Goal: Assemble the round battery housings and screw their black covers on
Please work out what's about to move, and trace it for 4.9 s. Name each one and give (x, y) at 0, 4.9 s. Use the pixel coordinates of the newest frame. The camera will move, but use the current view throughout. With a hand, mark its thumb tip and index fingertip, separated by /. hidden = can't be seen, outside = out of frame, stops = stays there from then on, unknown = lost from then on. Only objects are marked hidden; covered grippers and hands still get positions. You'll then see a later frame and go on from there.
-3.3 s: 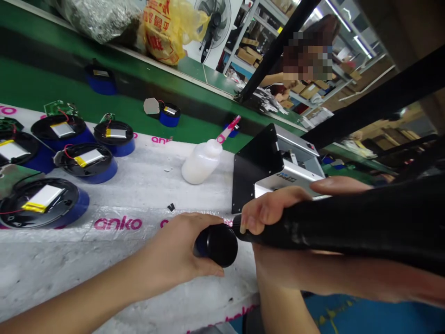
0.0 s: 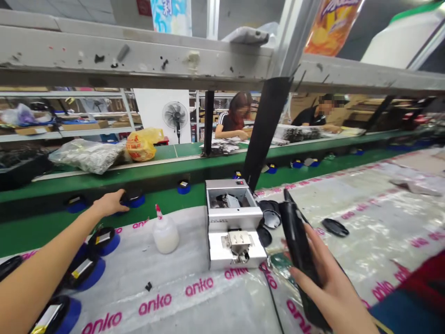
black electric screwdriver: (300, 255) (286, 254)

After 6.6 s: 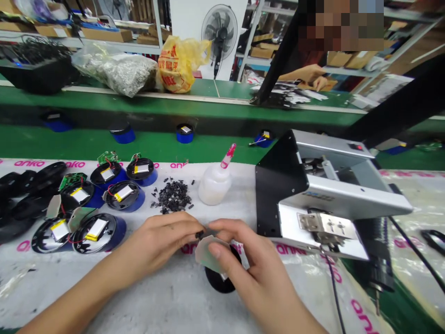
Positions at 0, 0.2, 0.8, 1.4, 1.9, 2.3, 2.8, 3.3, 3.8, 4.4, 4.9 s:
small black plastic piece: (200, 235) (199, 240) (196, 246) hidden hidden hidden hidden hidden hidden hidden hidden
left hand: (192, 235)/(207, 238) (189, 238)/(203, 247) (192, 246)/(192, 262) (202, 229)/(200, 255) (224, 294)/(238, 252) (227, 278)/(233, 245) (231, 264)/(233, 252) (231, 269)/(230, 253) (229, 271)/(226, 255) (227, 267)/(227, 257) (224, 317)/(229, 255)
right hand: (216, 242)/(206, 234) (217, 242)/(210, 240) (213, 248)/(201, 248) (217, 258)/(208, 235) (241, 295)/(231, 260) (237, 307)/(242, 277) (245, 299)/(248, 266) (234, 306)/(234, 273) (238, 311)/(239, 274) (232, 299)/(224, 264) (229, 289)/(209, 270)

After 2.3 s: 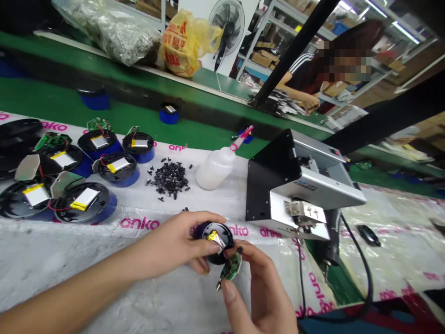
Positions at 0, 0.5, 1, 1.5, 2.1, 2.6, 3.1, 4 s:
blue battery housing with circuit board: (216, 241) (218, 244) (216, 245) (214, 246) (212, 246) (211, 246) (213, 250) (217, 246)
left hand: (223, 250)/(227, 224) (227, 239)/(227, 231) (228, 242)/(224, 231) (226, 243)/(221, 232) (223, 242)/(222, 233) (219, 281)/(224, 232) (215, 273)/(232, 245) (223, 269)/(229, 230)
right hand: (229, 274)/(236, 249) (237, 267)/(243, 239) (227, 273)/(230, 245) (229, 278)/(234, 247) (226, 267)/(223, 237) (223, 260)/(208, 242) (229, 264)/(208, 253) (232, 260)/(214, 245)

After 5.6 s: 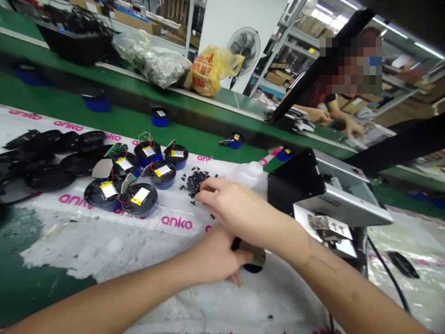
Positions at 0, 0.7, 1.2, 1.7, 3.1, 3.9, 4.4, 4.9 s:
black electric screwdriver: (359, 252) (359, 252) (359, 252) (359, 252) (359, 252) (359, 252) (359, 252) outside
blue battery housing with circuit board: (250, 254) (253, 251) (240, 246) hidden (253, 251) (245, 250) (249, 252) (249, 240)
round black cover: (403, 264) (403, 264) (417, 263) (441, 320) (250, 258) (254, 257) (250, 255) (240, 239)
left hand: (250, 253)/(258, 245) (255, 252)/(256, 238) (261, 250)/(236, 228) unknown
right hand: (209, 205)/(203, 207) (230, 202)/(224, 202) outside (406, 293)/outside (263, 277)/(260, 236) (254, 269)/(249, 233) unknown

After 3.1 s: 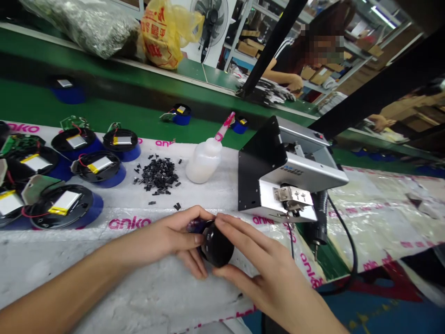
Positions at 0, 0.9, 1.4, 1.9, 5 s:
black electric screwdriver: (319, 219) (319, 219) (319, 219) (413, 225) outside
blue battery housing with circuit board: (212, 241) (207, 241) (214, 241) (211, 228) (219, 238)
round black cover: (218, 244) (224, 243) (221, 239) (210, 226) (220, 239)
left hand: (212, 238)/(220, 227) (201, 247)/(222, 224) (216, 244)/(218, 229) (227, 224)/(216, 217) (225, 256)/(230, 221)
right hand: (224, 265)/(216, 224) (217, 258)/(209, 222) unknown

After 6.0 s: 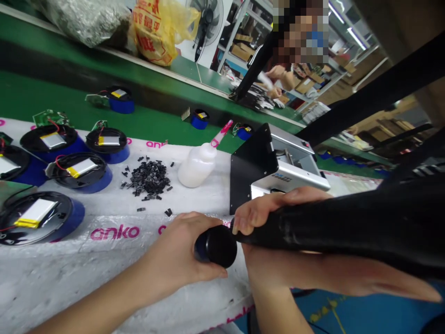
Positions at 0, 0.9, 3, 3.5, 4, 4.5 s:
black electric screwdriver: hidden hidden outside (336, 204) (339, 215) (339, 215)
blue battery housing with circuit board: (216, 246) (214, 246) hidden outside stops
round black cover: (222, 246) (224, 249) hidden hidden outside outside
blue battery housing with circuit board: hidden hidden (123, 79) (174, 178) (214, 259) (205, 258)

